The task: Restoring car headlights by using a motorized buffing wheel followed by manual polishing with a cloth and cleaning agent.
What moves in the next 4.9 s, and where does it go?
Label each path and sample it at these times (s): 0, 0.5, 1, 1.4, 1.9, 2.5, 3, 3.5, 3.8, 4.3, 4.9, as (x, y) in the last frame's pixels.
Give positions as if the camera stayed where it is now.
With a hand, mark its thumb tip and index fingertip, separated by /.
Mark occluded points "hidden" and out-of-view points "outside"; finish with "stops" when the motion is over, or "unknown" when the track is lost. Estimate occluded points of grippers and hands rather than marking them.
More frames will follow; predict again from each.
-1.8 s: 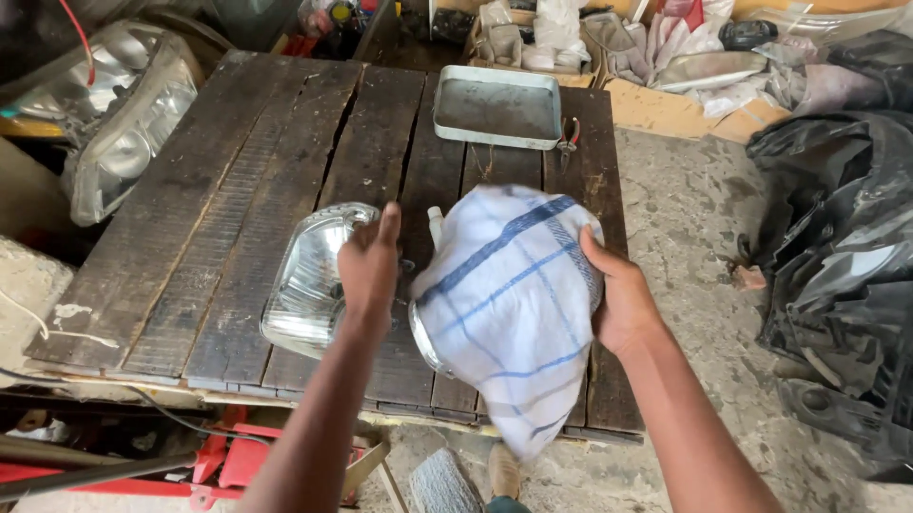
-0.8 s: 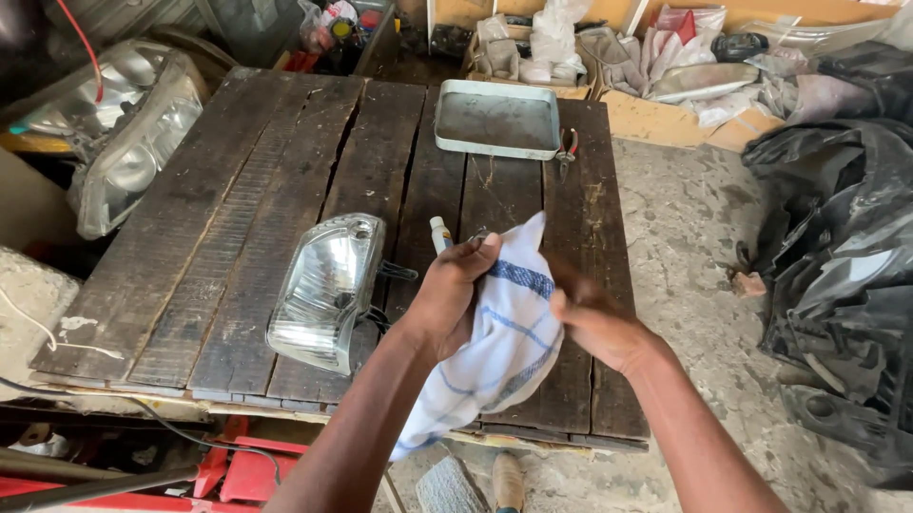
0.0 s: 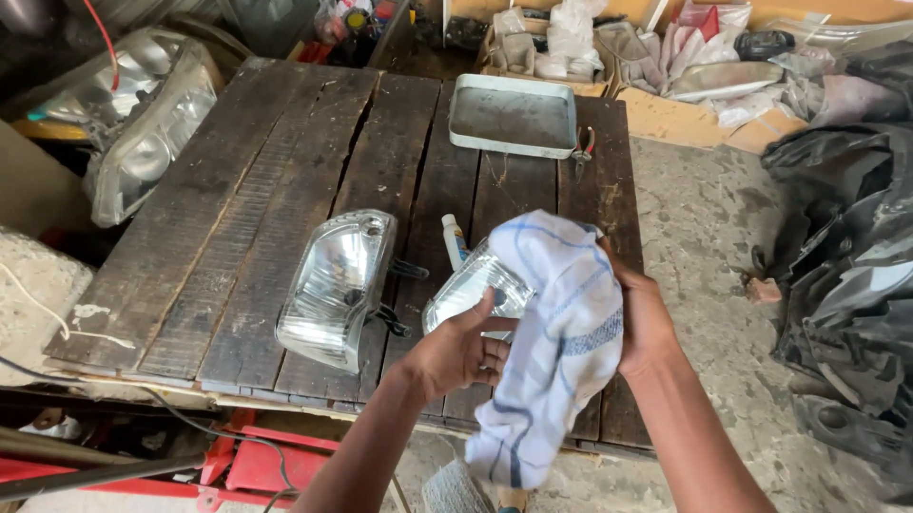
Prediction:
white cloth with blue stripes: (553, 335) (518, 343) (506, 322) (540, 304) (525, 306) (538, 278) (529, 304) (552, 323) (579, 291) (542, 335) (541, 339)
left hand: (489, 286)/(519, 326) (513, 252)/(518, 266) (449, 219)/(504, 243) (452, 227)/(463, 250) (495, 239)/(502, 257) (464, 228)/(480, 251) (476, 248)/(495, 277) (437, 249)/(444, 283) (443, 253)/(444, 270) (528, 243)/(533, 270) (488, 230)/(494, 265)
right hand: (590, 244)/(564, 254) (570, 235)/(568, 249) (537, 286)/(526, 300) (631, 225)/(611, 227) (590, 250)/(598, 253) (572, 265)/(576, 255) (577, 253)/(560, 253) (589, 260)/(583, 259) (600, 237)/(608, 244) (555, 241)/(550, 281) (557, 269)/(553, 275)

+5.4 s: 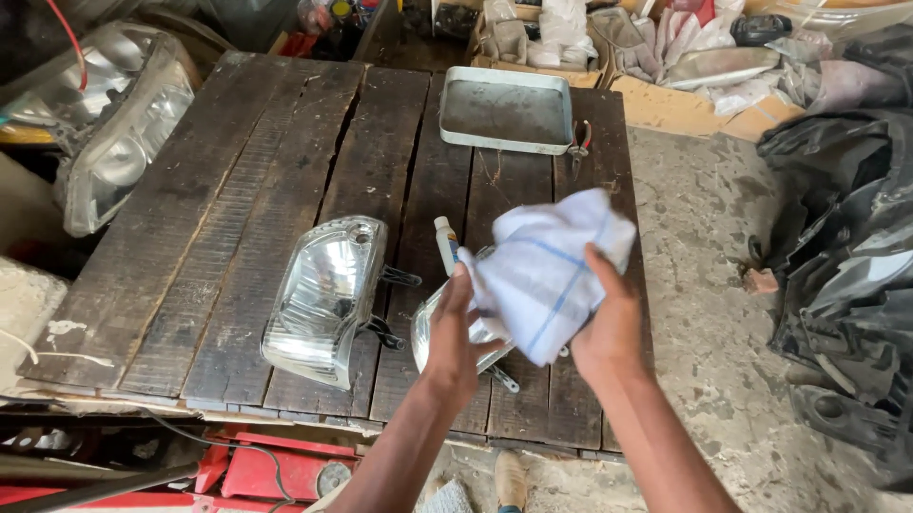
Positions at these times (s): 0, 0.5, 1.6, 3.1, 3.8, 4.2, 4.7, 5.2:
white cloth with blue stripes: (549, 274) (531, 316) (570, 271) (538, 282) (481, 267) (483, 286) (537, 276) (531, 249)
clear car headlight: (464, 321) (464, 321) (526, 290) (527, 270) (542, 272) (537, 273) (524, 274) (541, 270)
left hand: (467, 248)/(471, 266) (473, 264)/(499, 287) (453, 285)/(450, 291) (451, 281)/(479, 291) (456, 292)/(481, 300) (456, 280)/(480, 289) (458, 279)/(476, 289) (483, 265)/(488, 264)
right hand: (575, 235)/(582, 232) (556, 295)/(551, 286) (549, 294)/(567, 279) (514, 315)/(526, 299) (476, 298)/(474, 277) (478, 313)/(479, 295) (517, 305)/(520, 293) (516, 276)/(520, 258)

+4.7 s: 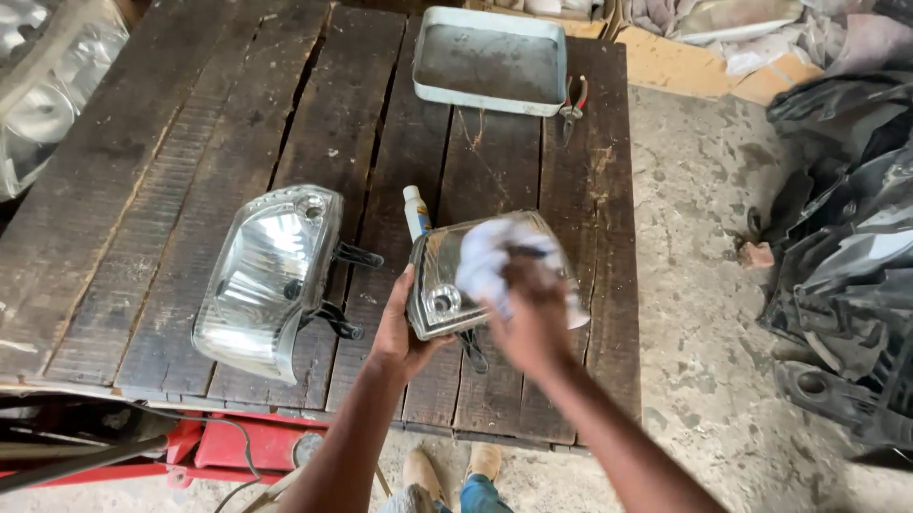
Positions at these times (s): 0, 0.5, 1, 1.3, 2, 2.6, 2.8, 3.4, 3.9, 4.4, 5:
white cloth with blue stripes: (509, 264) (501, 233) (521, 240) (475, 242) (472, 238) (478, 287) (504, 282) (538, 232) (503, 247) (566, 232) (573, 280)
clear car headlight: (478, 275) (489, 271) (497, 292) (505, 294) (506, 295) (511, 275) (493, 273) (489, 287) (495, 297) (501, 289) (498, 289)
left hand: (419, 265)/(443, 275) (445, 252)/(454, 249) (453, 276)/(464, 270) (446, 282)/(459, 279) (453, 282)/(460, 281) (434, 280)/(456, 287) (425, 272)/(453, 275) (431, 282)/(447, 287) (446, 294)/(455, 288) (443, 296)/(451, 288) (439, 293)/(447, 295)
right hand: (485, 296)/(490, 282) (483, 265)/(489, 244) (492, 250)/(506, 235) (461, 266)/(469, 244) (459, 264)/(466, 245) (461, 336)/(451, 301) (487, 327)/(486, 295) (496, 252)/(517, 233) (472, 263)/(481, 245) (543, 237)/(558, 245) (542, 292)/(555, 288)

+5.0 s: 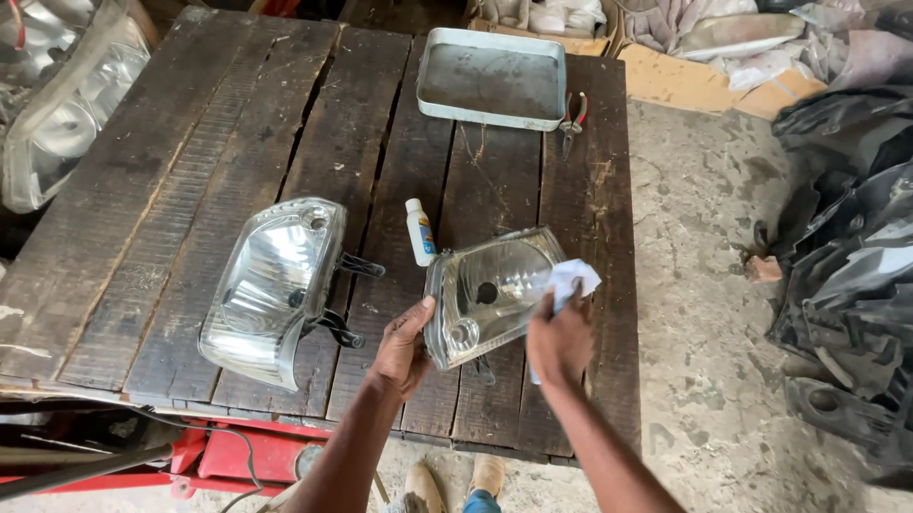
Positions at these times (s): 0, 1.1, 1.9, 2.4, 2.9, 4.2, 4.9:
white cloth with blue stripes: (571, 285) (463, 255) (499, 230) (469, 275) (483, 221) (460, 305) (478, 259)
clear car headlight: (496, 294) (489, 287) (493, 287) (503, 282) (500, 279) (506, 277) (503, 285)
left hand: (438, 296)/(446, 299) (417, 280)/(439, 279) (439, 248)/(448, 238) (416, 235)/(443, 234) (462, 268)/(447, 236) (422, 276)/(428, 251) (434, 279)/(431, 250)
right hand: (541, 297)/(553, 294) (447, 288)/(455, 268) (480, 265)/(486, 237) (445, 329)/(434, 303) (470, 230)/(480, 214) (444, 360)/(421, 324) (455, 294)/(458, 267)

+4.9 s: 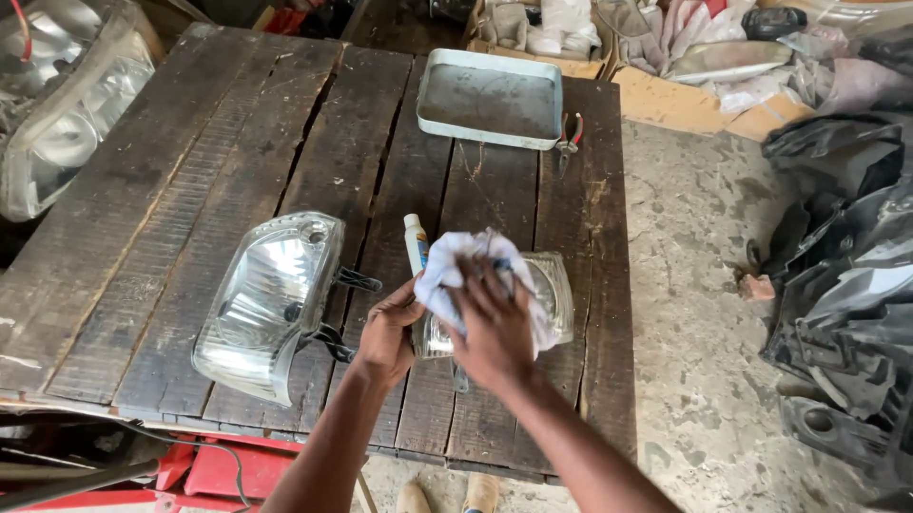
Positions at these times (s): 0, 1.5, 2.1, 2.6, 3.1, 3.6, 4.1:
white cloth with blue stripes: (478, 278) (558, 302) (430, 379) (563, 361) (531, 281) (449, 306) (525, 328)
clear car headlight: (502, 304) (477, 300) (491, 291) (479, 302) (480, 321) (497, 294) (502, 244)
left hand: (433, 296)/(431, 268) (411, 311)/(427, 279) (414, 311)/(415, 284) (409, 313)/(411, 288) (420, 319)/(421, 293) (420, 290)/(426, 265) (435, 226)/(448, 212)
right hand: (455, 312)/(458, 285) (540, 296)/(549, 292) (414, 374)/(419, 384) (561, 299)/(561, 330) (492, 286)/(504, 288) (451, 312)/(459, 337) (536, 317)/(537, 353)

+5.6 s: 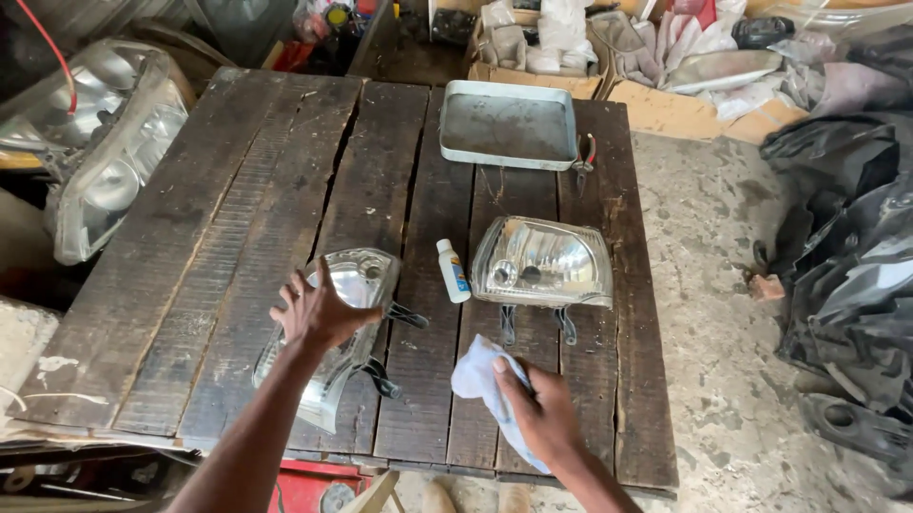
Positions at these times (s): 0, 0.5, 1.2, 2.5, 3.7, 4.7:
white cloth with blue stripes: (492, 388) (499, 360) (449, 355) (434, 328) (459, 344) (444, 324)
clear car headlight: (328, 338) (380, 356) (382, 350) (392, 355) (389, 349) (387, 365)
left hand: (386, 315)/(320, 251) (424, 389)/(417, 291) (332, 310)/(330, 321) (377, 296)/(371, 337) (349, 299)/(353, 330) (362, 309)/(364, 341)
right hand: (500, 371)/(499, 402) (505, 345)/(508, 376) (449, 335)/(456, 378) (421, 322)/(433, 314) (430, 366)/(424, 343) (403, 333)/(413, 315)

